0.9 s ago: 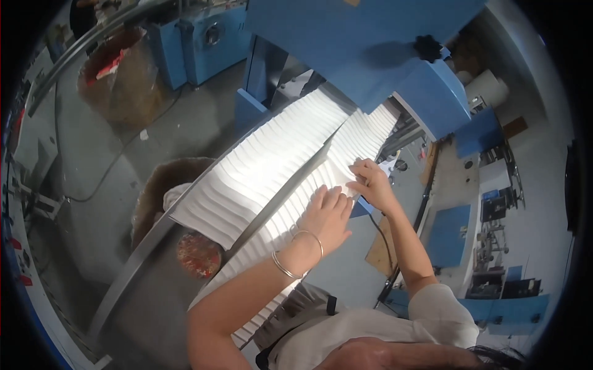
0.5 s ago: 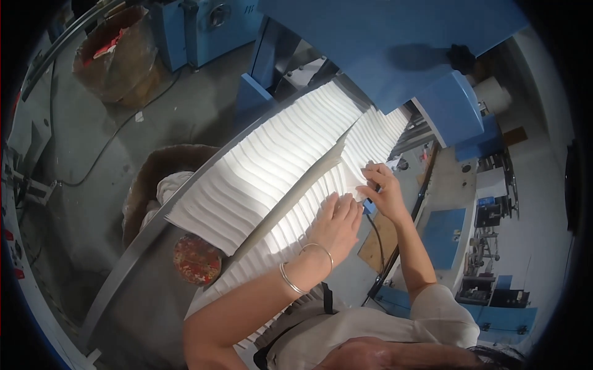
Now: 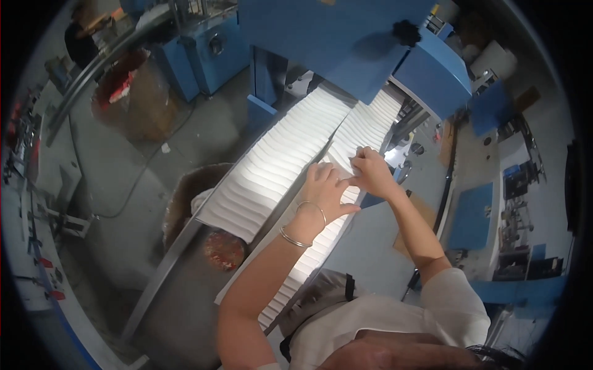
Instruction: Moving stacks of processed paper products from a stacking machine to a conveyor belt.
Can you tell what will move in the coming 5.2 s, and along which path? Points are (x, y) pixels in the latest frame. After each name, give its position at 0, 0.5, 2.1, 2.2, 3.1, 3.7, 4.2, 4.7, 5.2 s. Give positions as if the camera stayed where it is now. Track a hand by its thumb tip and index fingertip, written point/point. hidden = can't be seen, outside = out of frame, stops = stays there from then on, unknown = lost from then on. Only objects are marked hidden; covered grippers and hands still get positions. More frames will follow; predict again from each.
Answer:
loose white paper napkin: (343, 161) (387, 239) hidden hidden hidden hidden hidden hidden hidden
red round weight: hidden (220, 322) (229, 316) (232, 312) (236, 314) (235, 315) (237, 318) (238, 317) (242, 318)
long stack of white folded napkins: (301, 250) (301, 250) (288, 242) (290, 236) (297, 225) (305, 229) (303, 229) (304, 226) (300, 221)
left hand: (355, 206)/(343, 183) (353, 204)/(344, 177) (249, 316)/(217, 312) (250, 314)/(218, 308) (240, 318)/(219, 315) (242, 315)/(223, 313) (244, 316)/(225, 313) (244, 315)/(226, 312) (241, 303)/(233, 300)
right hand: (352, 179)/(355, 166) (403, 239)/(387, 209) (335, 197)/(349, 173) (335, 197)/(349, 172) (348, 184)/(359, 169) (363, 155)/(377, 144) (360, 147)/(372, 134) (361, 151)/(369, 141) (351, 140)/(356, 137)

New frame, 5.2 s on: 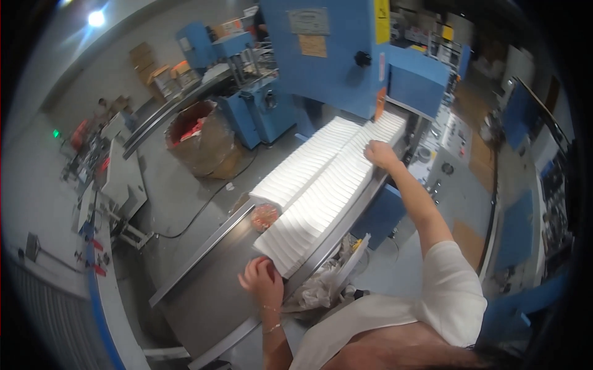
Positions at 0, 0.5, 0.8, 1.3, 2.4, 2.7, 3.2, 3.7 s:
left hand: (270, 269)/(265, 263) (276, 242)/(286, 224) (281, 244)/(300, 232) (280, 246)/(302, 231) (273, 245)/(291, 233) (275, 244)/(294, 235) stops
right hand: (365, 149)/(371, 149) (347, 163)/(356, 138) (351, 170)/(358, 139) (353, 169)/(357, 138) (343, 173)/(347, 140) stops

